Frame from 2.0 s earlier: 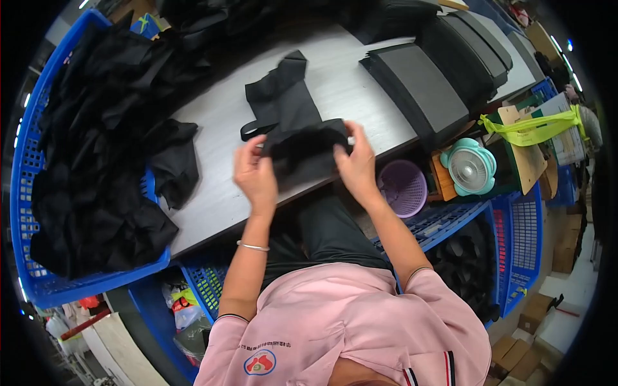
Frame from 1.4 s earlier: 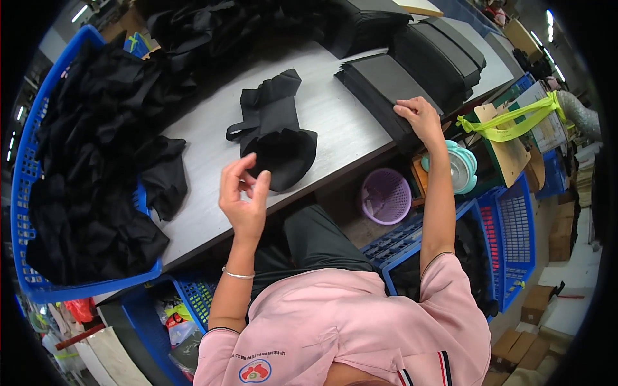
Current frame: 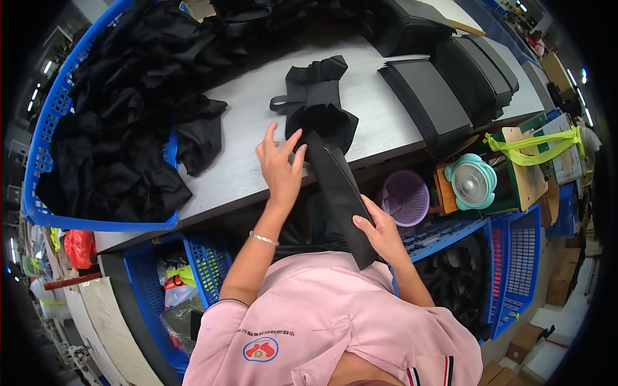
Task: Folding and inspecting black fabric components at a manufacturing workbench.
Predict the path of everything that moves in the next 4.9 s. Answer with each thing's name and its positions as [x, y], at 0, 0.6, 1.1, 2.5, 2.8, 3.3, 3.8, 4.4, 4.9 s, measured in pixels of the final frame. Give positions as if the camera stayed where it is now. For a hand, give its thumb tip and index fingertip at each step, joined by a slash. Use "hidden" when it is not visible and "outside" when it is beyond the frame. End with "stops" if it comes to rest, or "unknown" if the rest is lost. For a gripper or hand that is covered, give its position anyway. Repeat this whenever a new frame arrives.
black fabric sleeve with strap loop: [318, 104] [338, 123] [352, 128] [344, 124] [329, 125] [340, 131] [319, 165] [329, 202] [328, 209]
left hand: [297, 149]/[296, 132] [349, 191]/[366, 163] [339, 182]/[323, 142] [314, 188]/[321, 179] [324, 191]/[331, 193] [313, 185]/[290, 168] [299, 187]/[295, 174] [304, 193]/[310, 184] [307, 196]/[317, 189]
right hand: [356, 218]/[357, 195] [343, 164]/[339, 161] [359, 142]/[348, 131] [329, 174]/[329, 158] [318, 187]/[314, 164] [320, 190]/[320, 176] [312, 230]/[312, 220] [357, 200]/[349, 201] [356, 195]/[351, 195]

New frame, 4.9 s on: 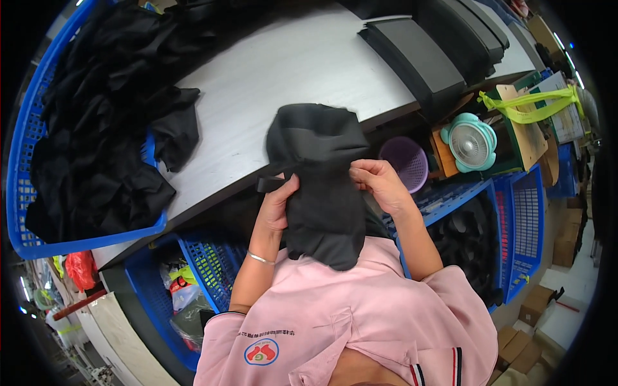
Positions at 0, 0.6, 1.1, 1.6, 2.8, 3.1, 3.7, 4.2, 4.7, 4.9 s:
black fabric sleeve with strap loop: [323, 185] [326, 178] [320, 175] [339, 170] hidden hidden hidden hidden hidden hidden
black fabric sleeve with strap loop: [176, 126] [176, 126] [176, 126] [176, 126] [176, 126] [176, 126] [217, 117] [270, 119] [290, 100] [276, 102]
left hand: [298, 173]/[309, 164] [308, 171]/[316, 166] [293, 172]/[302, 166] [334, 176]/[326, 159] outside [330, 260]/[318, 249] [209, 130]/[205, 126] [277, 162]/[264, 140] [274, 123]/[273, 116] [306, 135]/[305, 125]
right hand: [351, 166]/[345, 167] [345, 169]/[353, 175] [342, 177]/[348, 174] [358, 191]/[371, 183] [424, 266]/[431, 265] [459, 262]/[469, 259] [296, 172]/[306, 133] [319, 137]/[303, 129] [303, 147]/[300, 141] [296, 148]/[298, 143]

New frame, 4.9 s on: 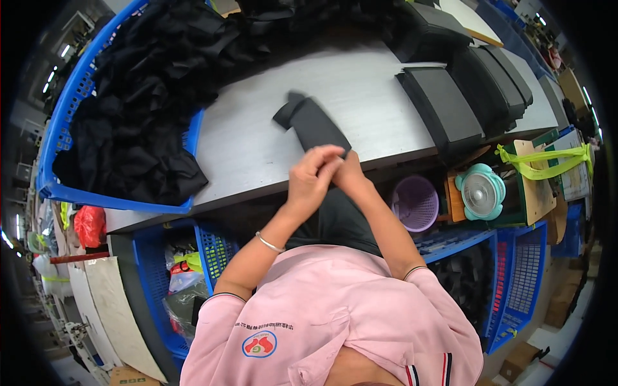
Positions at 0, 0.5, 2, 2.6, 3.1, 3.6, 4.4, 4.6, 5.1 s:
black fabric sleeve with strap loop: [314, 125] [354, 173] [330, 151] [319, 162] [312, 200] [337, 234] [275, 210] [282, 214] [280, 184]
left hand: [334, 160]/[335, 151] [368, 199]/[356, 161] [306, 141]/[310, 140] [306, 129]/[306, 131] [292, 139]/[296, 141] [343, 234]/[346, 222] [281, 150]/[282, 140] [304, 170]/[303, 150] [303, 181]/[301, 155]
right hand: [323, 169]/[325, 165] [319, 195]/[315, 188] [321, 140]/[317, 131] [345, 171]/[369, 144] [344, 177]/[325, 182] [280, 203]/[289, 215] [324, 191]/[321, 199] [337, 165]/[327, 171] [322, 173]/[326, 141]

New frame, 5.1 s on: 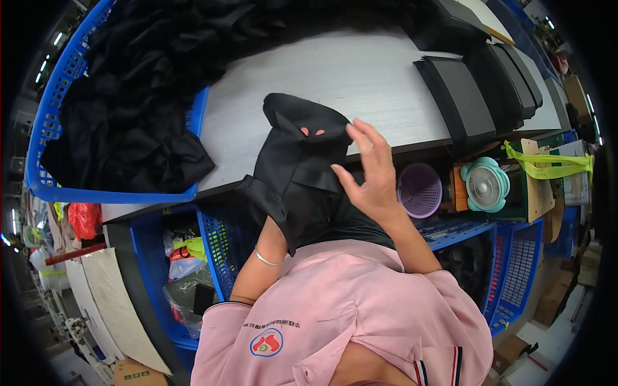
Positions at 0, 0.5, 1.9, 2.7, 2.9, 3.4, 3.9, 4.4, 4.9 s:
black fabric sleeve with strap loop: [299, 169] [310, 180] [344, 103] [339, 95] [339, 100] [333, 88] [337, 83] stops
flat gray and black insert panel: [460, 98] [460, 98] [460, 98] [460, 98] [460, 98] [460, 98] [460, 98] [472, 85] [321, 154]
left hand: [325, 167]/[324, 138] [323, 182]/[325, 161] [327, 119]/[331, 109] [348, 129]/[345, 121] [335, 129]/[333, 120] [303, 111]/[294, 95] [310, 109]/[301, 89] [360, 155]/[360, 130] [332, 193]/[346, 139]
right hand: [347, 159]/[355, 125] [361, 151]/[359, 145] [361, 126]/[351, 115] [352, 125]/[355, 111] [360, 119]/[354, 116] [370, 112]/[379, 96] [427, 102]/[444, 87] [470, 105]/[472, 104] [358, 204]/[358, 198]

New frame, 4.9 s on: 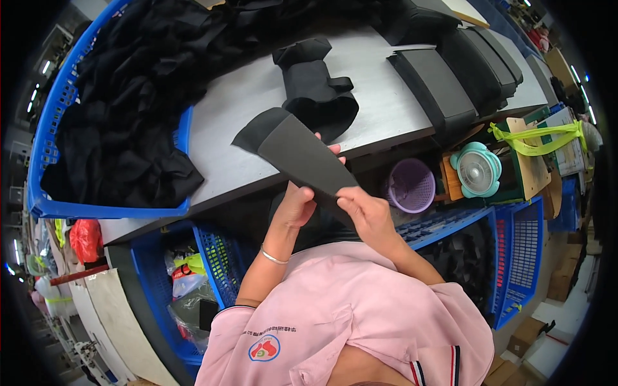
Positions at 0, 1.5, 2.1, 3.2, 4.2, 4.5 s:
black fabric sleeve with strap loop: [314, 89] [328, 90] [342, 110] [344, 111] [351, 108] [346, 112]
left hand: [310, 191]/[324, 141] [332, 143]/[346, 128] [340, 175]/[314, 130] [327, 175]/[329, 146] [314, 171]/[309, 147] [313, 173]/[308, 150]
right hand: [341, 202]/[341, 196] [344, 146]/[345, 136] [358, 129]/[348, 120] [367, 134]/[353, 127] [344, 150]/[350, 131] [336, 155]/[345, 135]

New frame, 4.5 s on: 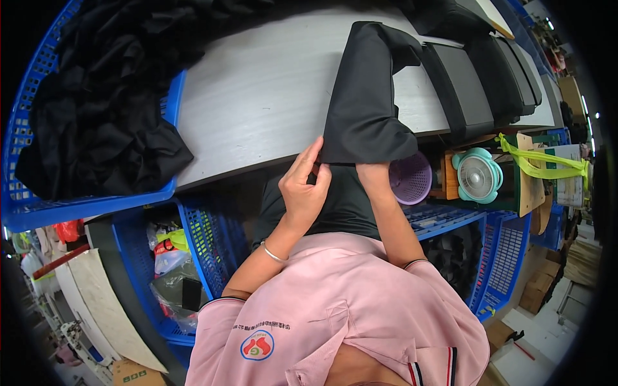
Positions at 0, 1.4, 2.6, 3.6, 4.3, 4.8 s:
black fabric sleeve with strap loop: [367, 98] [331, 140] [314, 204] [389, 208] [400, 292] hidden
left hand: [321, 163]/[320, 137] [312, 164]/[320, 151] [308, 182]/[320, 171] [376, 186]/[378, 174] [402, 228]/[399, 209] [366, 228]/[361, 212]
right hand: [346, 143]/[361, 123] [316, 204]/[316, 192] [339, 210]/[354, 198] [410, 210]/[411, 209] [416, 296]/[418, 297] [394, 253]/[411, 250]

